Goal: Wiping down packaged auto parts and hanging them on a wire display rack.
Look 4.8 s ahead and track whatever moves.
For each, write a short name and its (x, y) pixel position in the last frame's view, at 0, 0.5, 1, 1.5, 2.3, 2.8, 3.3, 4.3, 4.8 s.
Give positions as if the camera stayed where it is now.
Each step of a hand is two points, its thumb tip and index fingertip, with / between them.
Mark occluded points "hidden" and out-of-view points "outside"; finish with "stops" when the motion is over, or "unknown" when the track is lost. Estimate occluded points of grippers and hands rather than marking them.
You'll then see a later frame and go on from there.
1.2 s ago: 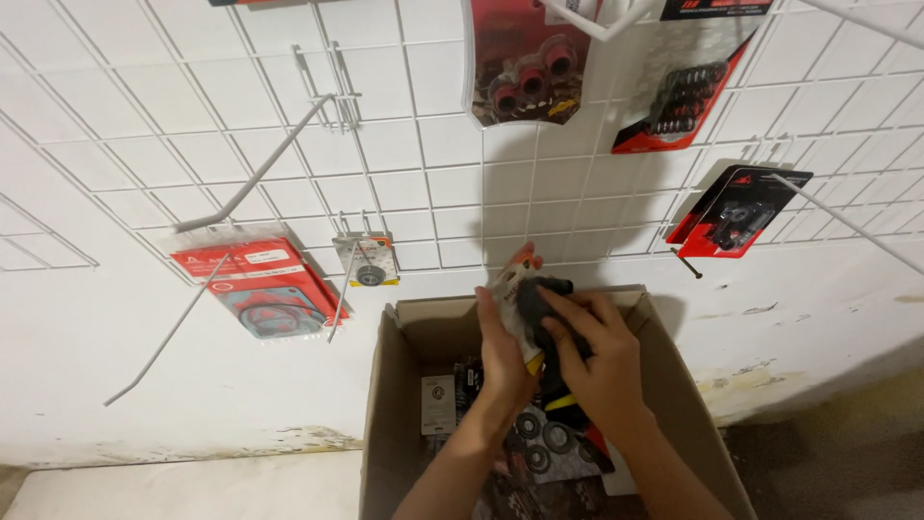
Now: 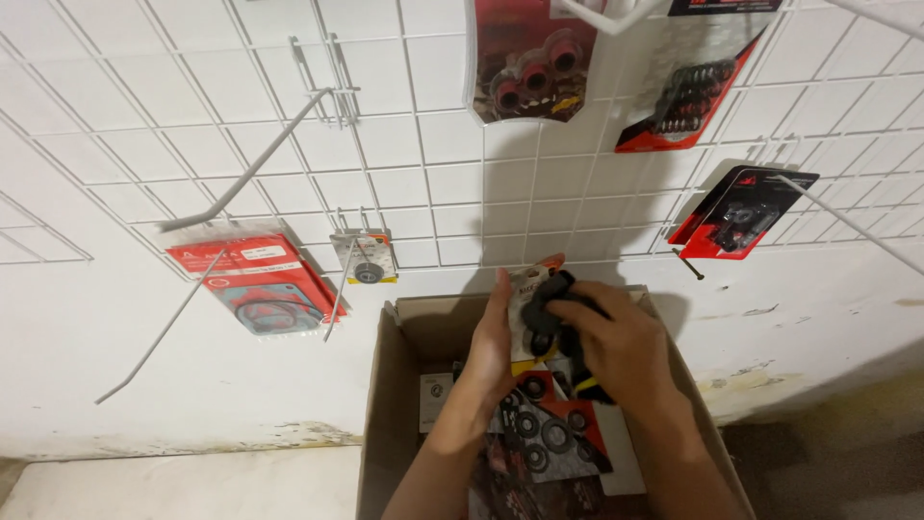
small white and yellow packet with a black ring seal: (525, 318) (530, 321) (539, 351) (545, 335) (541, 344) (550, 333) (543, 345) (532, 355) (545, 344)
dark gray cloth with yellow trim: (556, 312) (577, 298) (559, 306) (594, 287) (564, 300) (597, 285) (566, 303) (554, 310) (581, 297)
left hand: (501, 272)/(558, 260) (500, 252)/(545, 263) (530, 289)/(583, 280) (514, 290)/(556, 292) (526, 293)/(559, 279) (521, 296)/(527, 282) (516, 284)/(540, 290) (520, 295)/(555, 296) (515, 284)/(555, 291)
right hand: (581, 309)/(550, 303) (596, 307)/(568, 308) (574, 339)/(562, 311) (581, 312)/(586, 285) (564, 325)/(566, 298) (585, 309)/(589, 279) (583, 319)/(572, 319) (557, 343)/(554, 317) (576, 313)/(567, 299)

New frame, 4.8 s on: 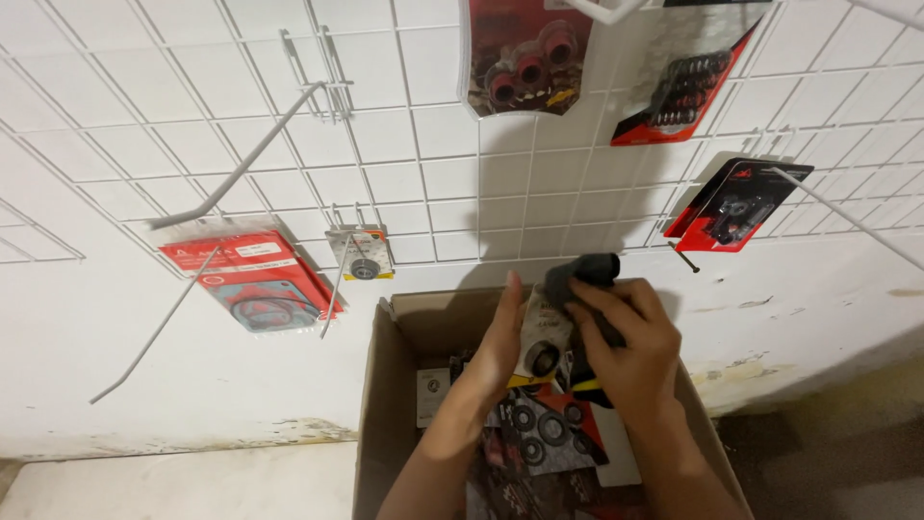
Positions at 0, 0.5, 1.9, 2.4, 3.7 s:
small white and yellow packet with a black ring seal: (543, 337) (514, 307) (506, 293) (485, 304) (512, 278)
dark gray cloth with yellow trim: (580, 289) (554, 301) (537, 340) (522, 323) (539, 324)
left hand: (513, 275)/(553, 283) (487, 260)/(544, 247) (498, 304)/(498, 243) (443, 299)/(481, 240) (491, 277)/(512, 233)
right hand: (575, 305)/(566, 291) (555, 314)/(546, 305) (526, 346)/(532, 322) (529, 332)/(520, 302) (540, 349)/(535, 310)

